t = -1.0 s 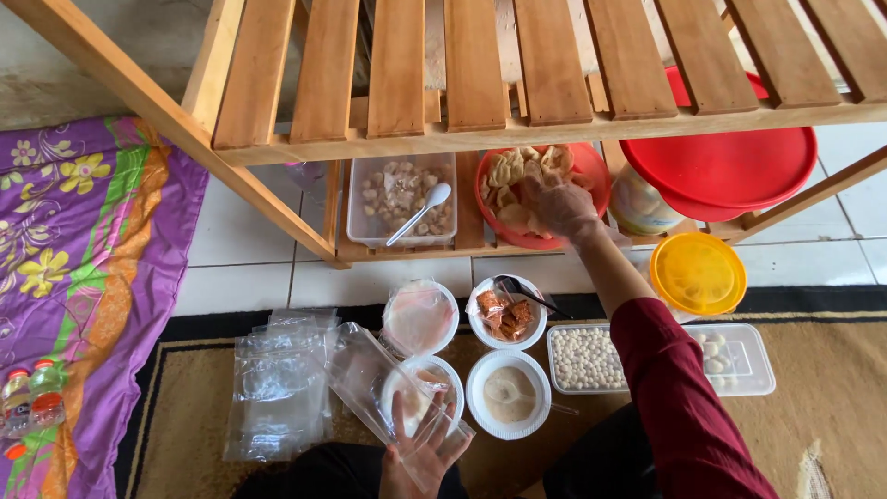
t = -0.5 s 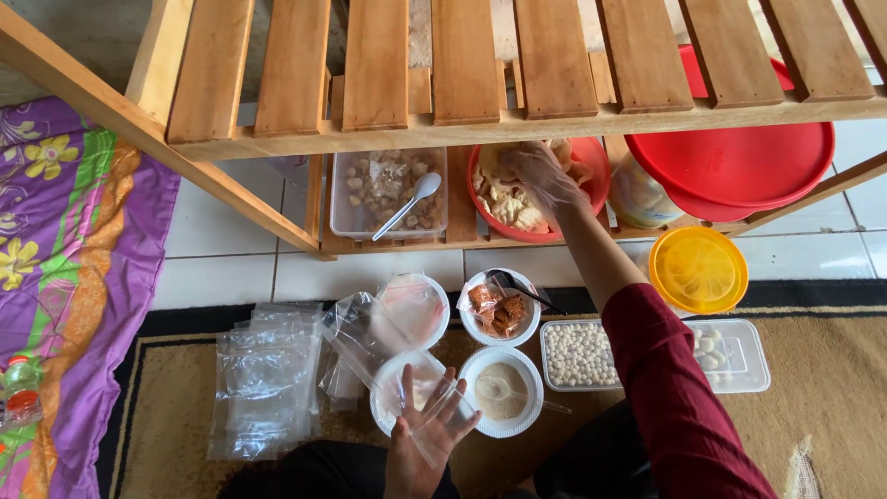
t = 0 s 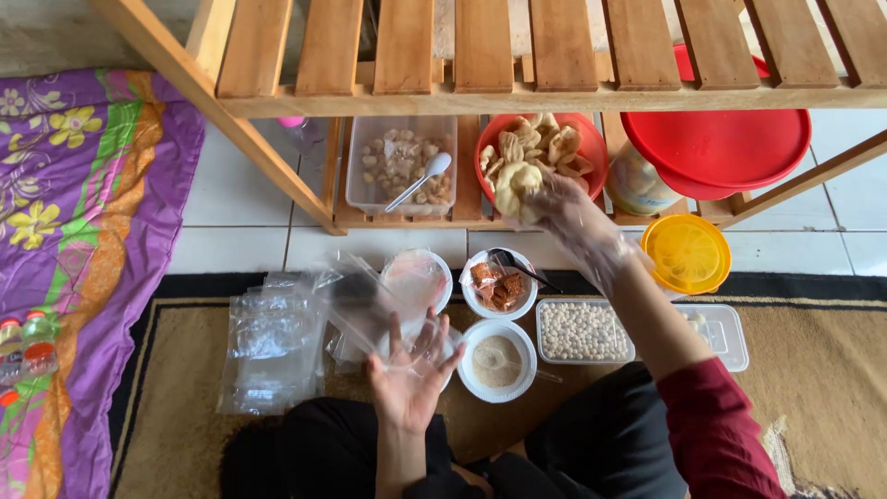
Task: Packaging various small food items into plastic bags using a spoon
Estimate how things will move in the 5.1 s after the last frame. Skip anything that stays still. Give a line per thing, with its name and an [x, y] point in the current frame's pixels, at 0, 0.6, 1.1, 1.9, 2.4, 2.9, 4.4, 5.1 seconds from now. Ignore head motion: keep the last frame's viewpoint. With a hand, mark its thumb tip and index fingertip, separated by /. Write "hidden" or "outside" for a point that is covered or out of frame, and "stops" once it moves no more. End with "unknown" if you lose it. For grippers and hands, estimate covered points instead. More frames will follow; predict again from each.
clear plastic bag: [381, 316] [426, 379] [515, 475] [365, 413] [373, 358] [365, 345] [348, 340] [354, 333]
round pale crackers: [517, 187] [486, 470] [465, 444] [337, 406] [345, 340] [339, 326] [322, 326] [329, 315]
large red lid: [718, 128] [718, 128] [718, 128] [718, 128] [582, 121] [541, 151] stops
tall clear snack jar: [643, 180] [643, 180] [643, 180] [643, 180] [643, 180] [643, 180] [653, 168] [660, 165]
left hand: [369, 360]/[392, 314] [419, 411]/[456, 372] outside/[556, 457] [366, 454]/[396, 412] [367, 406]/[397, 351] [356, 396]/[388, 339] [345, 382]/[368, 337] [359, 375]/[376, 329]
right hand: [525, 196]/[511, 175] [601, 459]/[622, 481] outside [687, 257]/[717, 188] [596, 164]/[553, 130] [532, 193]/[512, 165] [706, 152]/[678, 148] [675, 104]/[696, 118]

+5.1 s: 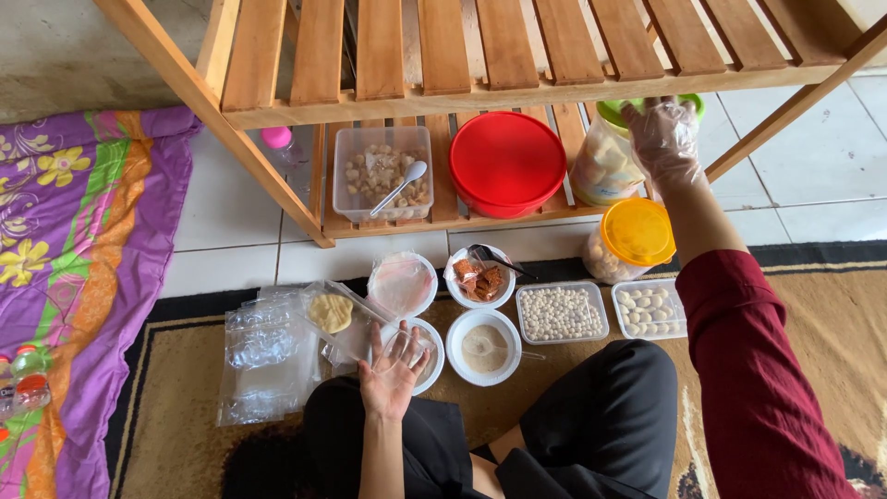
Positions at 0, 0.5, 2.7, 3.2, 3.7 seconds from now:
green jar lid: [649, 105] [638, 102] [492, 149] stops
handful of pale snack pieces: hidden hidden hidden [609, 132] [637, 128]
right hand: [619, 103]/[639, 114] [683, 118]/[682, 114] [628, 150]/[612, 141] [607, 127]/[622, 147] [651, 99]/[642, 104]

